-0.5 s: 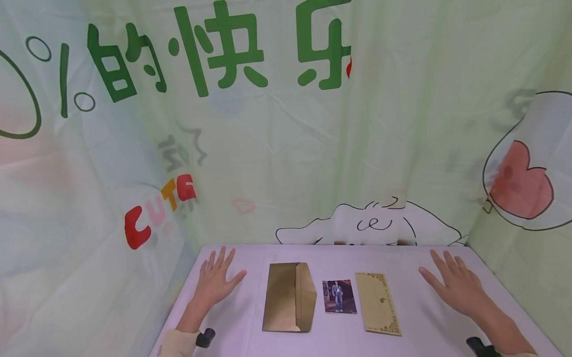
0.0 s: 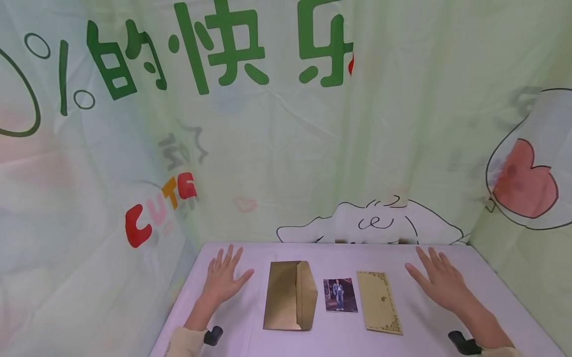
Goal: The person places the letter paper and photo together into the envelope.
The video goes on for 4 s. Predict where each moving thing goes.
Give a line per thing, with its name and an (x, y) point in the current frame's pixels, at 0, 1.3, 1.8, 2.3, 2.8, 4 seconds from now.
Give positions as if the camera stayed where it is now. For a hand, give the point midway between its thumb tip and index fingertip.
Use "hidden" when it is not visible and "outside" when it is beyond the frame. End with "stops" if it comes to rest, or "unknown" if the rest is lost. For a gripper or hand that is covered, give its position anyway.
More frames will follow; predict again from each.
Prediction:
right hand: (426, 256) (372, 257) (340, 267) (321, 283) (318, 288) (319, 291)

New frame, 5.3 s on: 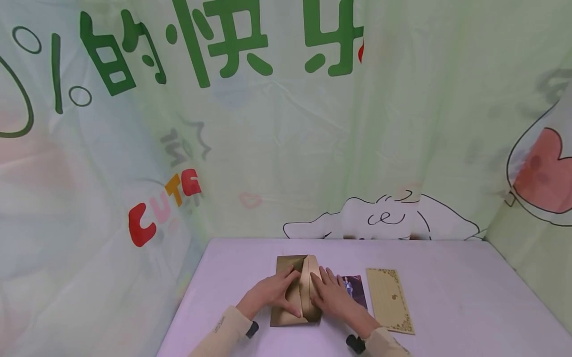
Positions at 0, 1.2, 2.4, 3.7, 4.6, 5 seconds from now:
photo of a person: (350, 292) (350, 292) (349, 293) (349, 281) (336, 283) (331, 287)
right hand: (325, 284) (345, 282) (367, 281) (374, 268) (361, 269) (355, 272)

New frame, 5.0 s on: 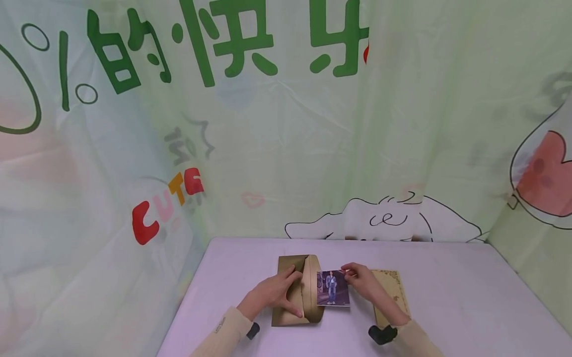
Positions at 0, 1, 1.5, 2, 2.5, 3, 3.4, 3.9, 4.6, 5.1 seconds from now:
photo of a person: (333, 288) (316, 291) (310, 293) (308, 294) (306, 295) stops
right hand: (357, 273) (339, 274) (331, 275) (324, 276) (319, 278) (315, 281) (314, 281) (319, 278) (353, 280) (385, 283)

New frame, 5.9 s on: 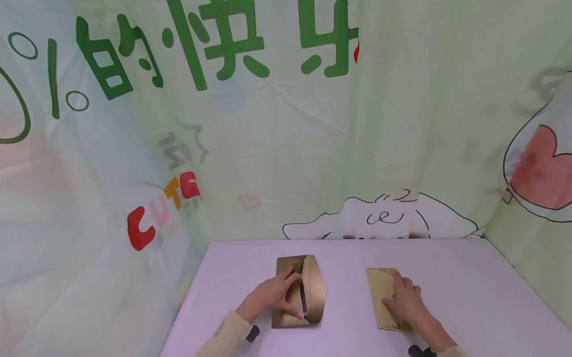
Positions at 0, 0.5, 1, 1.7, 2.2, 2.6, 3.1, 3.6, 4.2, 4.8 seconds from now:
beige decorated letter paper: (390, 299) (389, 299) (385, 291) (379, 287) (365, 285) (353, 282) (340, 284) (326, 286) (316, 286) (308, 287)
right hand: (403, 283) (409, 287) (413, 278) (406, 274) (391, 271) (379, 270) (365, 272) (351, 271) (340, 272) (329, 275)

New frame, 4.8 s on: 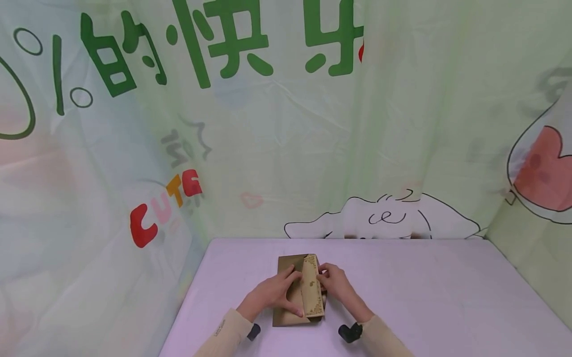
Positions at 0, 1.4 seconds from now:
right hand: (331, 274) (315, 279)

